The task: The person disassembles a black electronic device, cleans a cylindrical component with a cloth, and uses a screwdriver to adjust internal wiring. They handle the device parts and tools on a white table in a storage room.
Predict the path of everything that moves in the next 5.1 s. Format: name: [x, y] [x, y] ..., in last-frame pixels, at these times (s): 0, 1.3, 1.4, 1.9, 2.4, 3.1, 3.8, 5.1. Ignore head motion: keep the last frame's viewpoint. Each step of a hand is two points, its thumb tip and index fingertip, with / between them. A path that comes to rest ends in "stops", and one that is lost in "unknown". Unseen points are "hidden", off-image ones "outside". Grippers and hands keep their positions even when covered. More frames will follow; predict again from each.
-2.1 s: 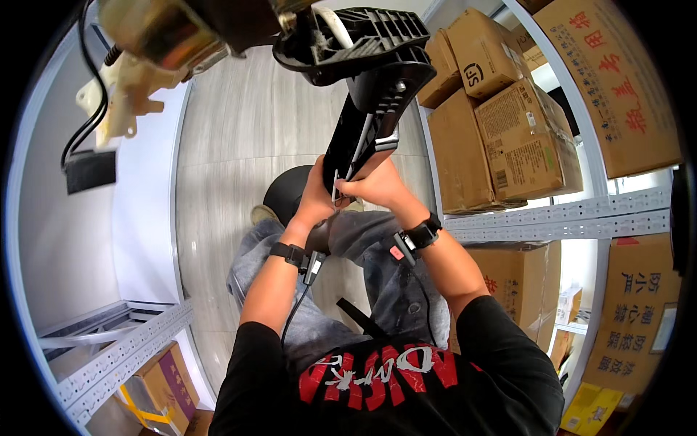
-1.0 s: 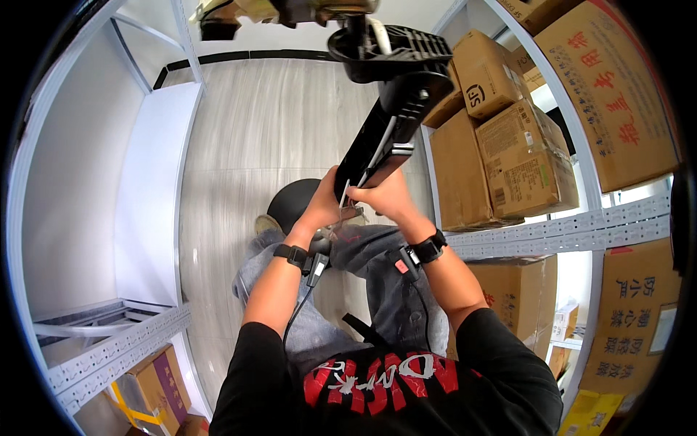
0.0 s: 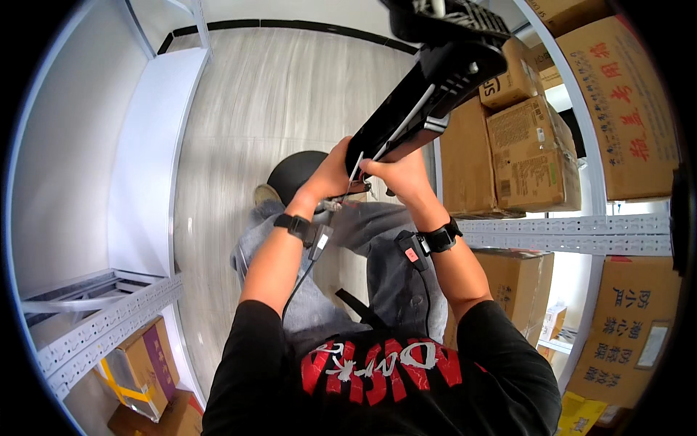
red and black screwdriver: [390, 192] [400, 184] [405, 179] [398, 186] hidden hidden hidden [410, 186]
left hand: [366, 185]/[362, 142] [371, 184]/[364, 138] [372, 176]/[359, 135] [367, 182]/[358, 142] [374, 175]/[363, 144] [381, 178]/[357, 140] [375, 181]/[357, 139] [372, 183]/[362, 134]
right hand: [366, 162]/[375, 141] [372, 161]/[377, 138] [376, 156]/[380, 131] [369, 164]/[374, 141] [377, 163]/[378, 134] [374, 165]/[375, 132] [371, 158]/[377, 136] [382, 153]/[385, 135]

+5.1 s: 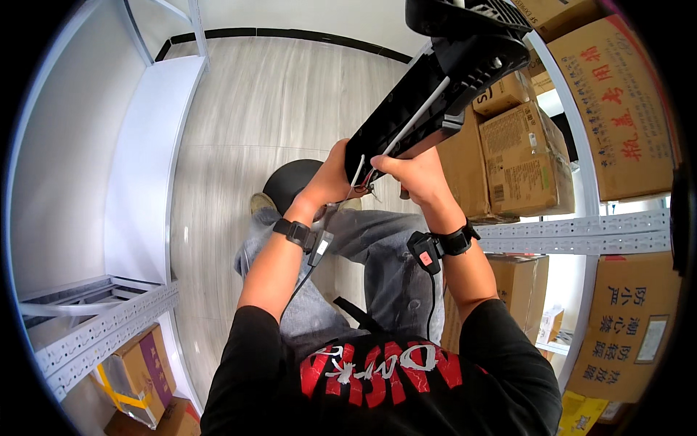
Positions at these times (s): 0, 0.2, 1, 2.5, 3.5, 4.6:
black pedestal fan stand with exposed motor: [408, 118] [409, 112] [415, 106] [450, 109] [438, 100] [384, 98]
red and black screwdriver: [404, 193] [411, 184] [410, 186] [437, 169] [424, 173] [404, 186]
left hand: [367, 190]/[356, 143] [370, 185]/[354, 138] [367, 187]/[357, 140] [316, 186]/[323, 169] [338, 191]/[337, 175] [339, 155]/[335, 137]
right hand: [376, 161]/[379, 143] [379, 160]/[381, 126] [382, 157]/[382, 137] [428, 154]/[425, 141] [407, 147]/[409, 129] [361, 142]/[388, 94]

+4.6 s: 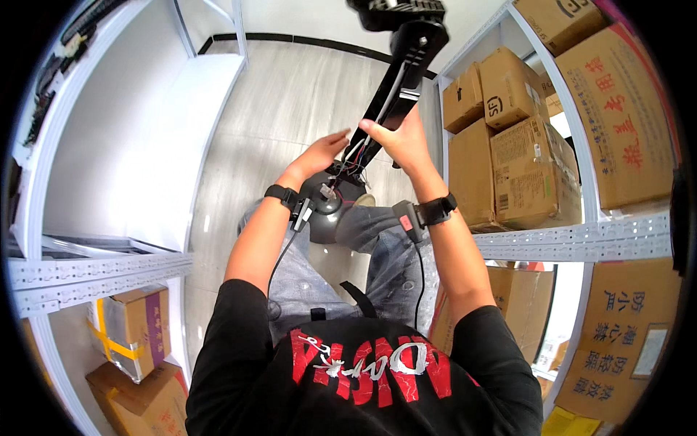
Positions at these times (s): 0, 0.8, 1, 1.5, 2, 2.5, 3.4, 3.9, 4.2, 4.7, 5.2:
black pedestal fan stand with exposed motor: [392, 98] [364, 63] [368, 61] [379, 74] [395, 94] [391, 103] stops
red and black screwdriver: [396, 165] [433, 52] [442, 58] [435, 75] [439, 83] [324, 191] hidden hidden hidden hidden hidden
left hand: [350, 142]/[349, 129] [406, 93]/[411, 79] [405, 97]/[412, 88] [398, 110]/[408, 103] [415, 116]/[393, 58] [307, 167]/[318, 160] [28, 171]/[36, 170] [20, 241]/[31, 241] unknown
right hand: [361, 125]/[388, 90] [375, 69]/[392, 37] [390, 66]/[395, 34] [386, 73]/[403, 55] [418, 90]/[432, 56] [334, 199]/[321, 178] [52, 158]/[55, 150] [40, 165]/[32, 162] [36, 202]/[27, 212] [37, 215]/[32, 220] unknown

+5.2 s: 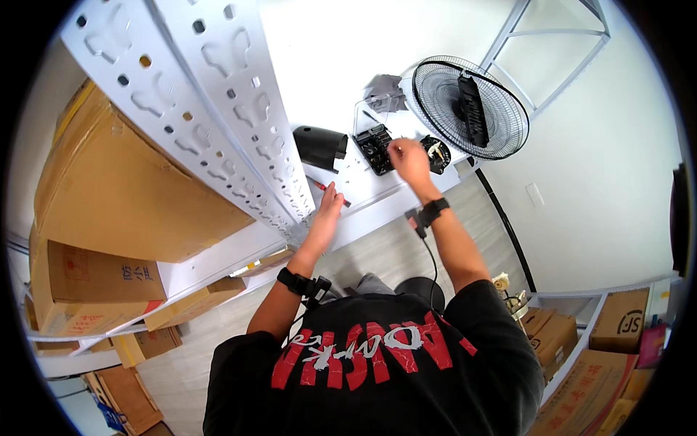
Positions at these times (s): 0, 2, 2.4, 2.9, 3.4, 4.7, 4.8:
red and black screwdriver: [323, 189] [410, 149] [409, 147] [409, 149] [414, 160] stops
gray cloth: [384, 93] [525, 157] [539, 192] [526, 192] [495, 184] [442, 322] [444, 324]
left hand: [338, 194]/[332, 186] [416, 167]/[416, 165] [414, 161]/[413, 163] [414, 167]/[413, 166] [370, 121]/[407, 124] [322, 142]/[310, 126] [313, 139]/[302, 125]
right hand: [393, 152]/[391, 149] [526, 180]/[542, 173] [532, 217]/[551, 215] [521, 214]/[537, 211] [496, 202]/[512, 185] [448, 326]/[448, 318] [451, 327]/[451, 320]

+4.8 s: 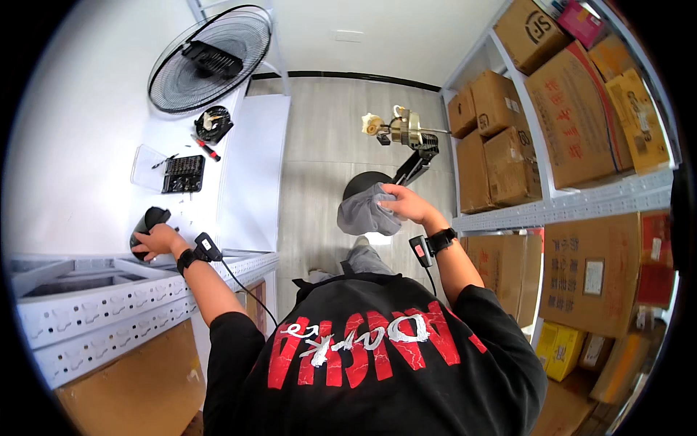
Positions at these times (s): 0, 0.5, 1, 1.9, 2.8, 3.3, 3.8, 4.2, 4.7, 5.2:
gray cloth: [367, 211] [323, 196] [311, 151] [315, 206] [345, 157] [315, 185] [331, 203] [339, 155] [321, 184] [308, 145]
black cylindrical motor cover: [149, 231] [147, 222] [267, 176] [284, 196] [264, 194] [298, 213] [304, 208] [288, 195] [286, 204] [276, 191]
left hand: [149, 229]/[136, 232] [136, 245]/[128, 235] [285, 222]/[225, 180] [286, 217]/[281, 173] [273, 225]/[237, 180] [296, 235]/[293, 178] [297, 228]/[297, 179] [286, 227]/[266, 172] [283, 226]/[274, 179] [278, 236]/[244, 180]
right hand: [378, 205]/[373, 200] [339, 184]/[324, 172] [302, 141]/[291, 137] [289, 206]/[271, 196] [357, 142]/[342, 131] [313, 220]/[299, 225] [355, 209]/[348, 214] [369, 168]/[347, 161] [329, 201]/[325, 200] [328, 158]/[313, 138]

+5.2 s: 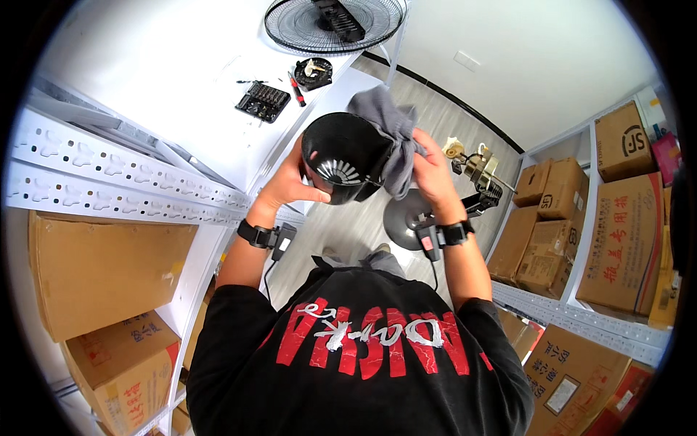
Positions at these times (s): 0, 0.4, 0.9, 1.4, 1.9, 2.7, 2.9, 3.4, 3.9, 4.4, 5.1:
gray cloth: [392, 133] [388, 165] [399, 145] [383, 164] [382, 166] [381, 170] [369, 175] [396, 192] [367, 161] [378, 169] [384, 167]
black cylindrical motor cover: [344, 157] [341, 147] [350, 131] [342, 138] [362, 148] [327, 177] [340, 185] [312, 157] [331, 168] [318, 152] [310, 147]
left hand: [325, 196]/[320, 132] [321, 162]/[319, 121] [315, 130]/[319, 116] [344, 139]/[324, 116] [336, 148]/[343, 131] [327, 204]/[322, 145] [338, 208]/[350, 157] [310, 184]/[305, 131] [328, 192]/[337, 144] [317, 179]/[313, 138] [314, 174]/[285, 129]
right hand: [404, 153]/[400, 130] [390, 161]/[381, 145] [389, 146]/[399, 122] [392, 165]/[388, 145] [387, 153]/[381, 139] [390, 181]/[380, 148] [358, 197]/[341, 183] [401, 181]/[388, 170] [356, 189]/[340, 172] [387, 179]/[374, 169] [406, 160]/[390, 148]

